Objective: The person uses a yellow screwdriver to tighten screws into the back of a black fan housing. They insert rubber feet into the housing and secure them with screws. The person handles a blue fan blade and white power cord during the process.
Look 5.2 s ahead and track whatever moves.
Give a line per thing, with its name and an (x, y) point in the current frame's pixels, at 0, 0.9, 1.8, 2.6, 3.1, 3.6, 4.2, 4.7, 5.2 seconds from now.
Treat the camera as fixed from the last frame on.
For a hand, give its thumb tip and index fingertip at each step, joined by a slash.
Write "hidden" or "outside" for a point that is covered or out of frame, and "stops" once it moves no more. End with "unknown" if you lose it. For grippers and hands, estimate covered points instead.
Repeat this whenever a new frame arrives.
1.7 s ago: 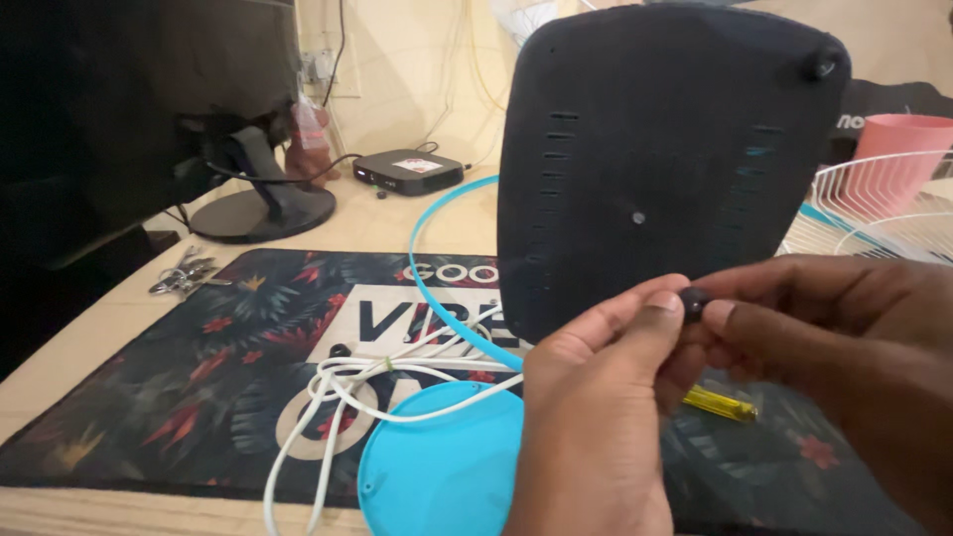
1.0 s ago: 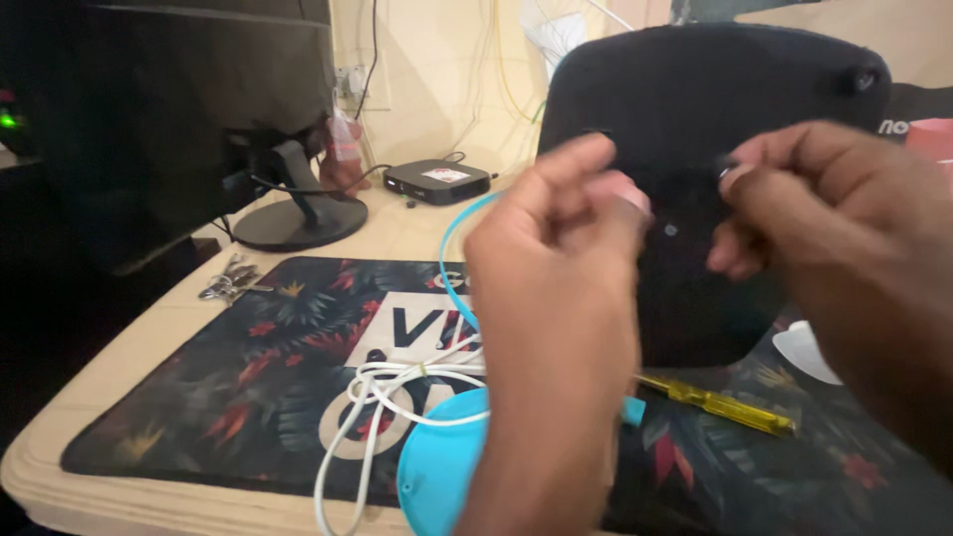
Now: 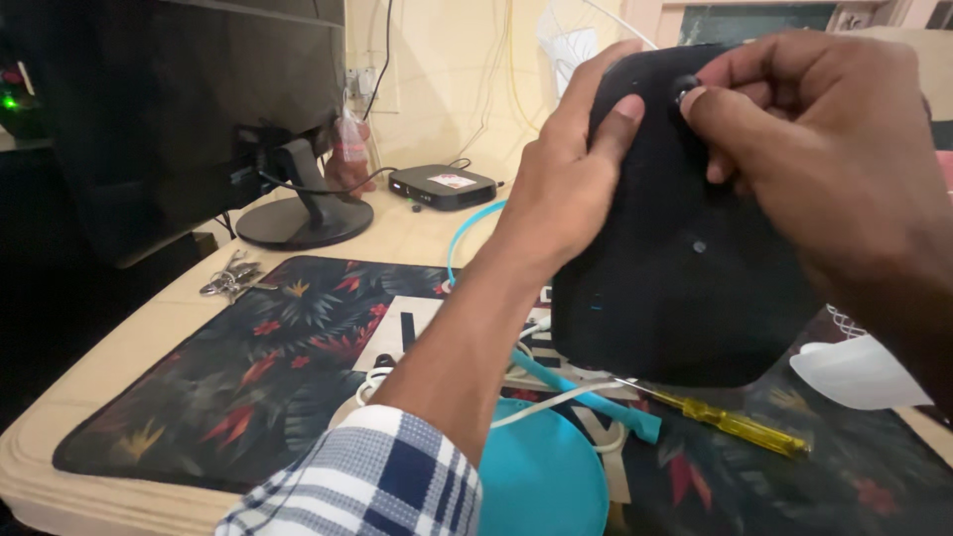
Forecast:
black rubber foot with screw: (685, 91) (655, 78) hidden (648, 70) (637, 73) (634, 67) (635, 75) stops
yellow screwdriver: (715, 415) (715, 415) (715, 415) (715, 415) (715, 415) (735, 341) (739, 146) (743, 142) (737, 119)
black fan housing: (712, 216) (718, 213) (722, 213) (733, 214) (730, 212) (733, 209) (727, 214) stops
left hand: (635, 105)/(626, 40) (644, 100)/(627, 39) (656, 102)/(638, 36) (644, 85)/(633, 44) (631, 85)/(614, 45) (625, 82)/(613, 43) (626, 90)/(616, 51) (622, 96)/(609, 57) (624, 99)/(612, 59)
right hand: (694, 98)/(692, 100) (674, 79)/(676, 78) (677, 65)/(739, 54) (719, 281)/(756, 288) (727, 440)/(723, 402) (769, 367)/(765, 371) (747, 165)/(762, 152) (757, 149)/(760, 132) (739, 101)/(745, 113)

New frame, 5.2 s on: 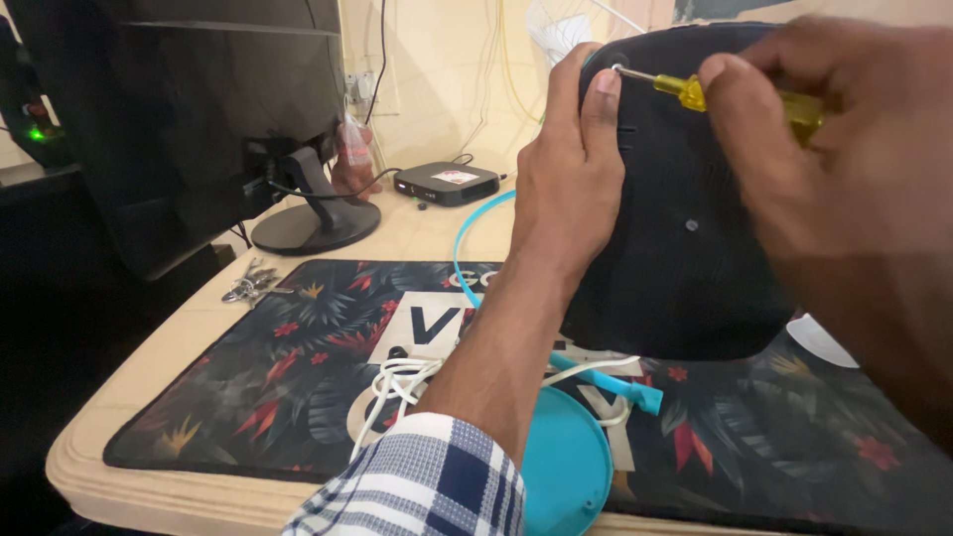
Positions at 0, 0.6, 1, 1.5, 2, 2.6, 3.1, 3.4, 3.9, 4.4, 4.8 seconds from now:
yellow screwdriver: (710, 97) (711, 102) (700, 101) (712, 88) (702, 101) (688, 99) (709, 103) (711, 92) (677, 107) (688, 127) (695, 96)
left hand: (607, 86)/(596, 48) (604, 83)/(593, 44) (605, 84)/(591, 46) (601, 80)/(588, 42) (601, 83)/(588, 45) (599, 82)/(585, 44) (599, 82)/(581, 44) (598, 84)/(584, 46) (593, 86)/(579, 49) stops
right hand: (711, 79)/(721, 90) (684, 105)/(703, 111) (699, 83)/(729, 74) (694, 91)/(718, 82) (663, 106)/(707, 79) (705, 74)/(711, 73) (688, 122)/(707, 92) (688, 98)/(710, 63) (691, 80)/(703, 111) (674, 153)/(717, 109) (710, 87)/(724, 64)

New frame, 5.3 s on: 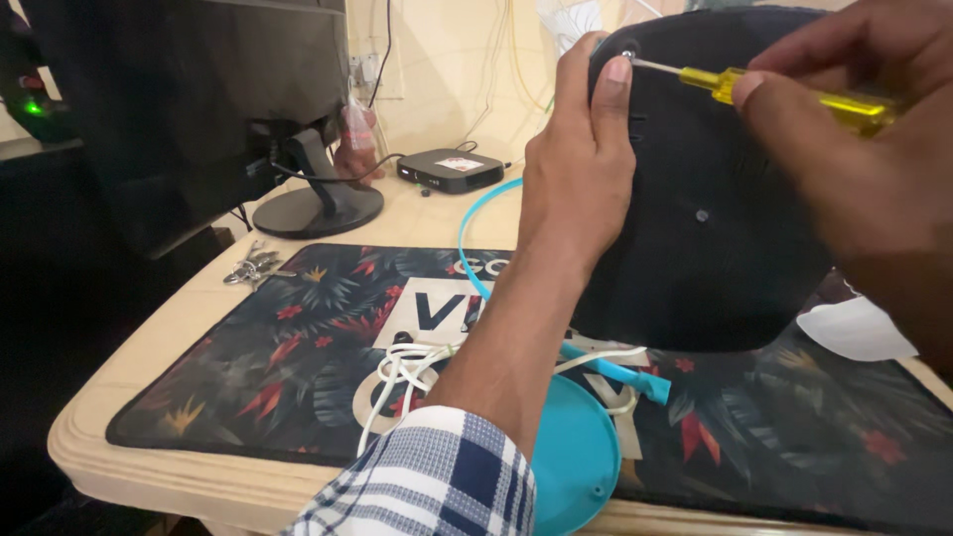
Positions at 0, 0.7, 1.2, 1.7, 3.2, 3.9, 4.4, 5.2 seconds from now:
yellow screwdriver: (734, 86) (727, 86) (711, 77) (693, 62) (696, 91) (693, 62) (719, 88) (708, 89)
left hand: (619, 75)/(599, 36) (615, 75)/(596, 37) (599, 76)/(583, 42) (603, 74)/(587, 38) (615, 72)/(594, 37) stops
right hand: (758, 84)/(772, 81) (746, 71)/(752, 77) (701, 70)/(736, 89) (716, 60)/(737, 70) (697, 72)/(719, 68) (703, 44)/(718, 65) (684, 89)/(724, 72) (716, 50)/(716, 73)

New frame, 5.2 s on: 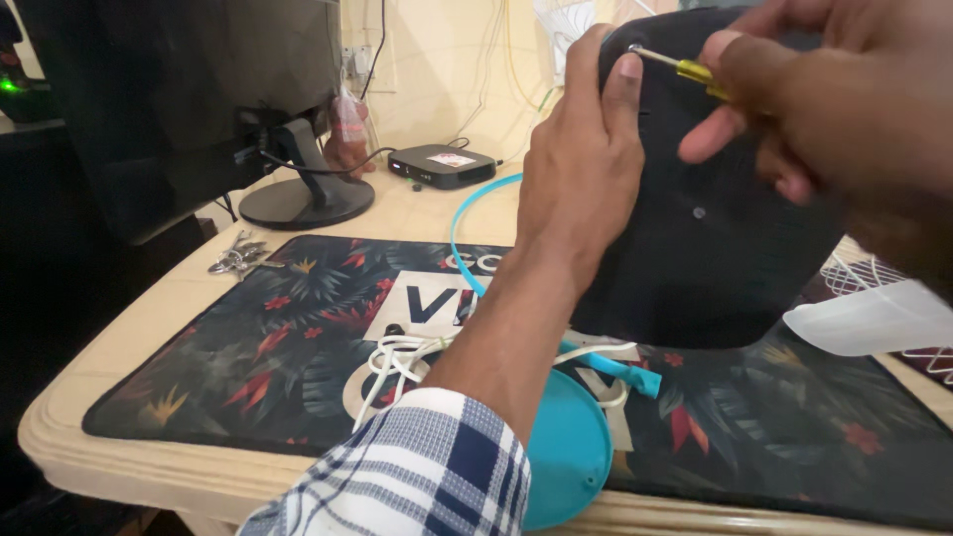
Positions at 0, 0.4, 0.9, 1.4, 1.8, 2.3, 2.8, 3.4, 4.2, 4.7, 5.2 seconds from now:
yellow screwdriver: (712, 80) (711, 87) (724, 96) (696, 74) (714, 81) (735, 59) (700, 70) (744, 116) (745, 92) (695, 65) (741, 118)
left hand: (627, 64)/(602, 28) (647, 55)/(609, 24) (631, 47)/(608, 29) (622, 62)/(601, 19) (620, 67)/(601, 25) (633, 64)/(609, 22) (637, 65)/(615, 17) stops
right hand: (722, 41)/(720, 65) (722, 52)/(734, 75) (728, 128)/(722, 73) (718, 69)/(727, 87) (735, 44)/(753, 53) (717, 60)/(735, 48) (719, 54)/(712, 66) (730, 87)/(727, 89) (738, 109)/(720, 70) (712, 71)/(721, 61) (746, 79)/(714, 95)

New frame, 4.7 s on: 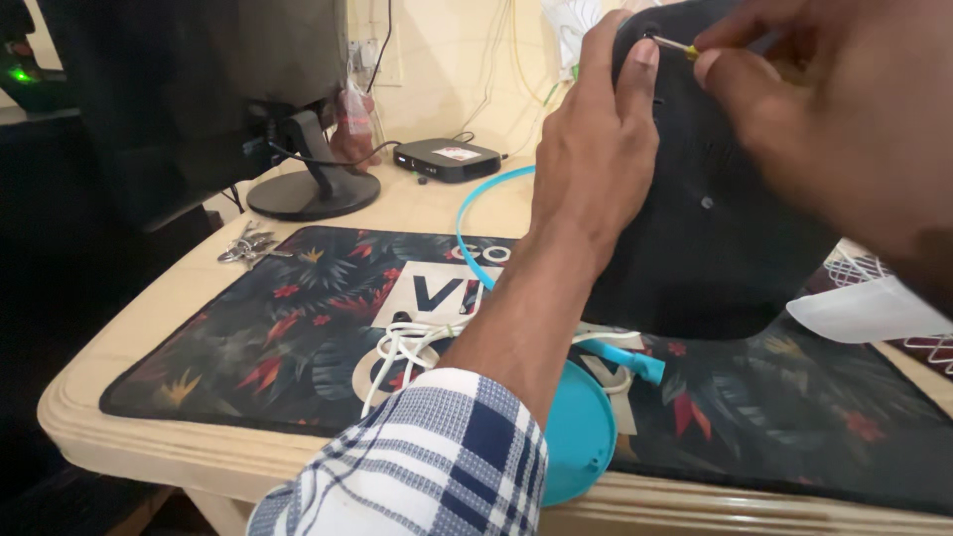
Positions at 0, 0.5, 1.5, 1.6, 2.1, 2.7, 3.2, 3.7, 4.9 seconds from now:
yellow screwdriver: (695, 54) (740, 107) (789, 60) (787, 64) (777, 66) (774, 66) (770, 62) (761, 59) (760, 34)
left hand: (643, 54)/(619, 10) (644, 56)/(616, 15) (684, 51)/outside (685, 53)/outside (685, 49)/outside (684, 51)/(664, 5) (679, 52)/(660, 6) (676, 56)/(659, 4) (679, 50)/outside
right hand: (712, 59)/(721, 49) (746, 68)/(714, 85) (815, 72)/(808, 57) (811, 76)/(800, 57) (782, 74)/(776, 47) (786, 79)/(780, 46) (786, 80)/(779, 48) (782, 82)/(764, 45) (743, 57)/(762, 42)

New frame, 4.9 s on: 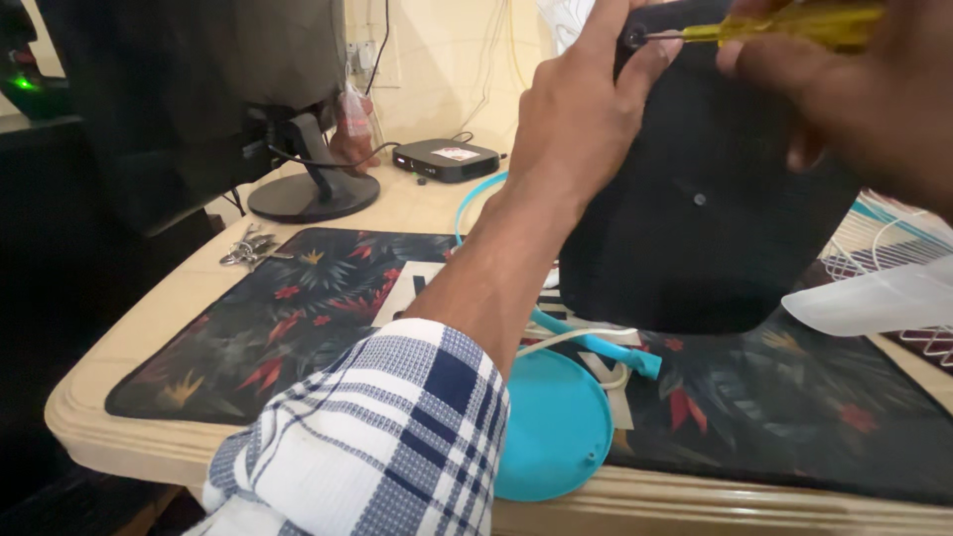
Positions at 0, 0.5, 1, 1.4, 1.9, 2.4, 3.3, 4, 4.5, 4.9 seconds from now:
yellow screwdriver: (744, 31) (714, 30) (736, 47) (684, 44) (670, 64) (715, 73) (680, 78) (700, 107) (723, 82) (719, 73)
left hand: (667, 49)/outside (668, 52)/(639, 9) (665, 53)/(640, 13) (664, 54)/(641, 10) (655, 48)/(627, 5) (663, 51)/outside (632, 63)/(611, 29) stops
right hand: (728, 55)/(747, 40) (733, 36)/(732, 37) (721, 42)/(735, 39) (709, 48)/(711, 35) (692, 42)/(695, 69) (691, 82)/(707, 65) (678, 55)/(676, 80) (710, 120)/(681, 107) (726, 77)/(703, 59) (718, 85)/(695, 67)

